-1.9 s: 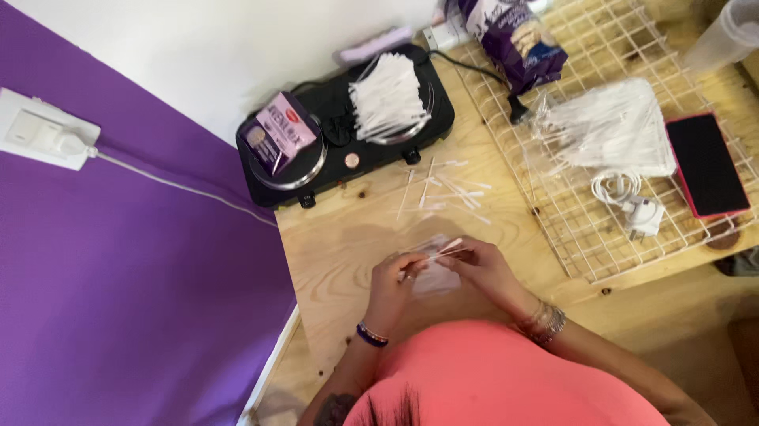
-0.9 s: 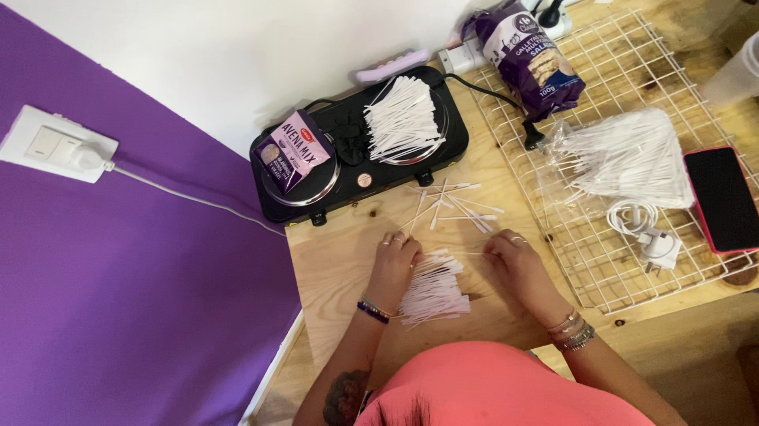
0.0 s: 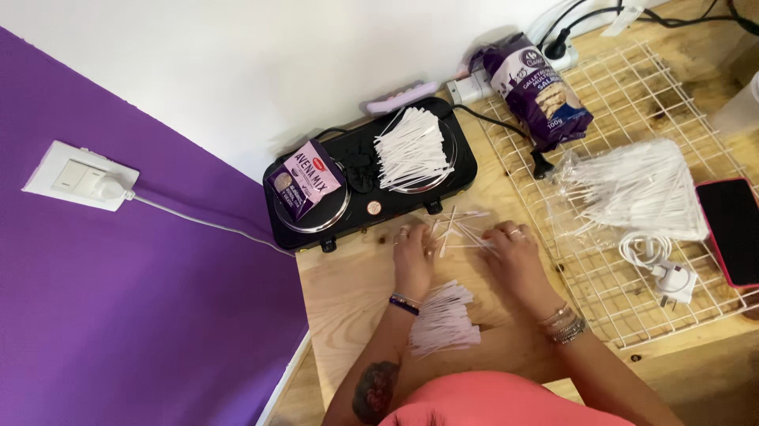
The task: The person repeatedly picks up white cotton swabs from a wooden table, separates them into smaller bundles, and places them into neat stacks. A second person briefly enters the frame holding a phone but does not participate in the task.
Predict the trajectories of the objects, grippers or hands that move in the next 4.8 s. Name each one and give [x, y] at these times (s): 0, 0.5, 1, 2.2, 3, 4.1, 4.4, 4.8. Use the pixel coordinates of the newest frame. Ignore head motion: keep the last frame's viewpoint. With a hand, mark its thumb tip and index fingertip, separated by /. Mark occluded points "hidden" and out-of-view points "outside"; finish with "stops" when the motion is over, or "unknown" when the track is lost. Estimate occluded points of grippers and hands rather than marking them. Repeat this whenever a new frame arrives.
handful of loose cotton swabs: [458, 230] [458, 230] [458, 230] [458, 230] [470, 233] [440, 256] [419, 271] [431, 274]
left hand: [435, 245]/[427, 228] [413, 280]/[416, 278] [464, 288]/[454, 265] [422, 285]/[426, 281] [469, 253]/[472, 250] [418, 270]/[433, 244] [397, 257]/[402, 257] [408, 266]/[433, 263]
right hand: [484, 255]/[485, 239] [489, 260]/[490, 258] [461, 283]/[461, 281] [459, 268]/[457, 266] [488, 252]/[491, 246] [456, 260]/[446, 242] [434, 267]/[425, 261] [449, 243]/[436, 236]

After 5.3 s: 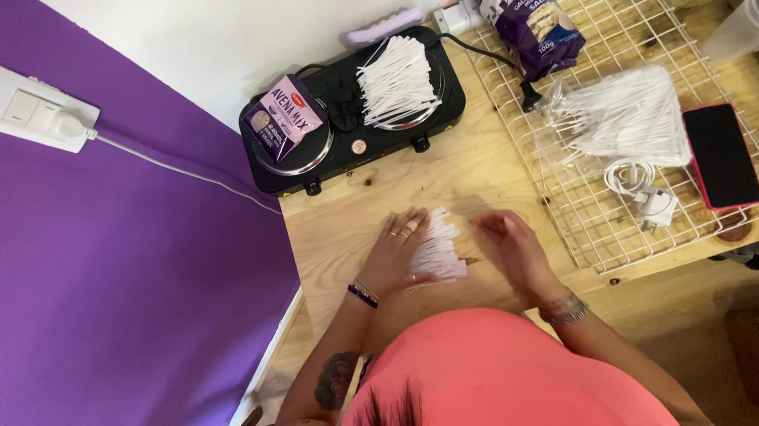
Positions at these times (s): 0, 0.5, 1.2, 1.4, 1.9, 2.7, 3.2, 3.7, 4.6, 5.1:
stack of white cotton swabs: [436, 250] [441, 234] [454, 165] [454, 162] [442, 163] stops
left hand: [441, 282]/[429, 218] [445, 257]/[438, 220] [450, 182]/[451, 148] [448, 179]/[450, 145] [429, 221]/[383, 178] [432, 193]/[402, 168] [430, 197]/[420, 182] [431, 196]/[427, 186] [417, 192]/[418, 189] [444, 201]/[469, 226]
right hand: [507, 215]/[486, 213] [510, 264]/[498, 255] [504, 269]/[496, 258] [500, 262]/[492, 254] [451, 243]/[444, 207] [565, 161]/[558, 146] [558, 146]/[560, 155] [576, 120]/[577, 128] [556, 136]/[552, 143] [469, 269]/[463, 249]

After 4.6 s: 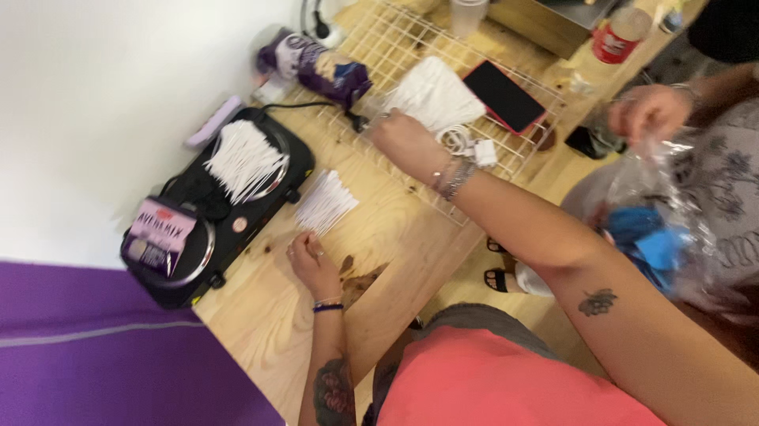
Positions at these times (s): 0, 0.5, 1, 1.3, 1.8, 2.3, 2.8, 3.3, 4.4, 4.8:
bundle of white cotton swabs: hidden [354, 233] [310, 267] [335, 296] [329, 285] [343, 286] [353, 280] [357, 266] [353, 275] [356, 263]
left hand: [310, 236]/[311, 233] [336, 232]/[364, 240] [321, 265]/[329, 273] [351, 280]/[342, 304] [328, 273]/[336, 274] [340, 262]/[361, 271] [349, 282]/[341, 271] [317, 279]/[327, 271] [335, 284]/[326, 283] [304, 292]/[292, 292]
right hand: [385, 140]/[386, 146] [368, 275]/[352, 262] [359, 334]/[337, 312] [360, 325]/[348, 290] [346, 280]/[346, 268] [342, 300]/[336, 302] [348, 284]/[352, 298] [355, 270]/[358, 281] [351, 284]/[360, 290] [354, 270]/[354, 278]

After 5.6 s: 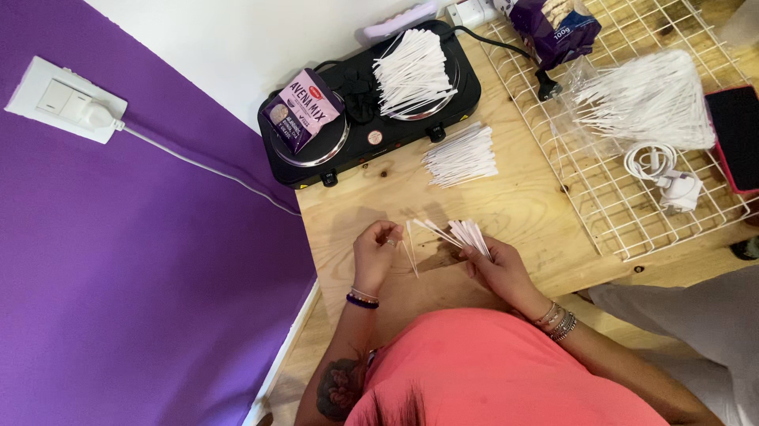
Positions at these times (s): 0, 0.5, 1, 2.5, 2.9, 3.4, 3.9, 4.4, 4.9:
small stack of white cotton swabs: [410, 248] [415, 234] [411, 235] [427, 242] stops
left hand: [401, 226]/[399, 229] [433, 261]/[433, 239] [435, 266]/[431, 240] [432, 219]/[433, 210] [420, 211]/[412, 203] [466, 239]/[464, 234] [425, 221]/[419, 210] [464, 235]/[461, 221] [410, 212]/[408, 207]
right hand: [464, 242]/[463, 258] [469, 245]/[471, 261] [469, 245]/[471, 260] [478, 247]/[484, 268] [478, 250]/[484, 268] [473, 251]/[486, 279] [476, 249]/[486, 271] [479, 252]/[479, 269] [474, 256]/[475, 273]

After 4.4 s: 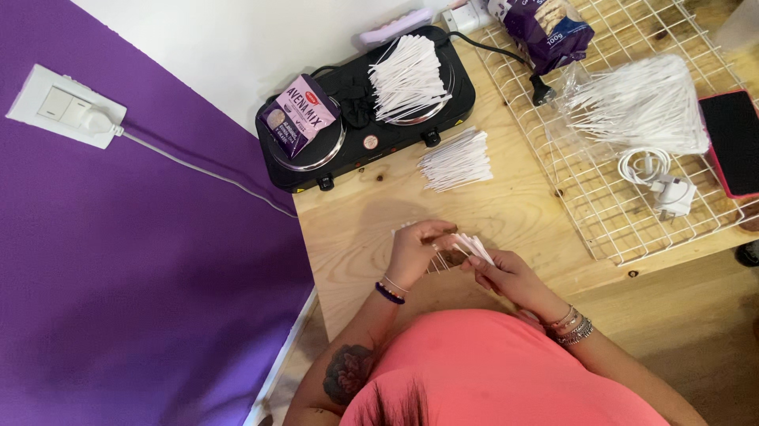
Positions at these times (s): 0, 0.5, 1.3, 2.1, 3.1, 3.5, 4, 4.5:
bundle of white cotton swabs: [477, 250] [471, 252] [465, 253] [464, 256] [451, 216] [422, 221] [470, 219] [456, 258]
small stack of white cotton swabs: [427, 248] [427, 248] [427, 248] [427, 248] [427, 248] [403, 251] [416, 255] [414, 248]
left hand: [457, 240]/[455, 226] [404, 216]/[402, 212] [396, 225]/[393, 227] [448, 246]/[445, 242] [378, 252]/[369, 224] [383, 245]/[385, 217] [435, 257]/[422, 220] [431, 233]/[433, 229]
right hand: [472, 256]/[472, 273] [467, 261]/[468, 277] [460, 262]/[462, 283] [457, 259]/[453, 282] [435, 224]/[425, 230] [419, 228]/[415, 242] [464, 221]/[448, 234] [450, 262]/[450, 287]

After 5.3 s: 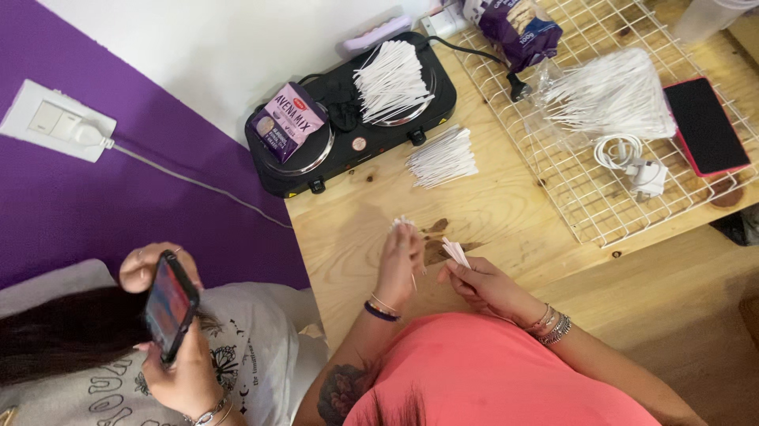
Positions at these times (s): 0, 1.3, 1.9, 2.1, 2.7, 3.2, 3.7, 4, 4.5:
bundle of white cotton swabs: [457, 254] [493, 268] [503, 266] [512, 264] [522, 266] [525, 277] [477, 270] [504, 260] [480, 305]
small bunch of white cotton swabs: hidden [437, 236] [456, 238] [465, 243] [453, 234] [460, 238] [411, 236] [369, 236] [387, 236]
left hand: [401, 225]/[415, 237] [445, 225]/[457, 244] [481, 234]/[470, 248] [501, 246]/[496, 252] [483, 228]/[488, 233] [485, 228]/[492, 238] [414, 220]/[426, 232] [381, 232]/[373, 232] [385, 252]/[371, 227]
right hand: [445, 252]/[462, 285] [487, 264]/[480, 291] [496, 268]/[491, 294] [502, 265]/[498, 291] [517, 270]/[499, 293] [516, 280]/[509, 303] [468, 269]/[464, 283] [487, 263]/[473, 268] [487, 310]/[467, 285]

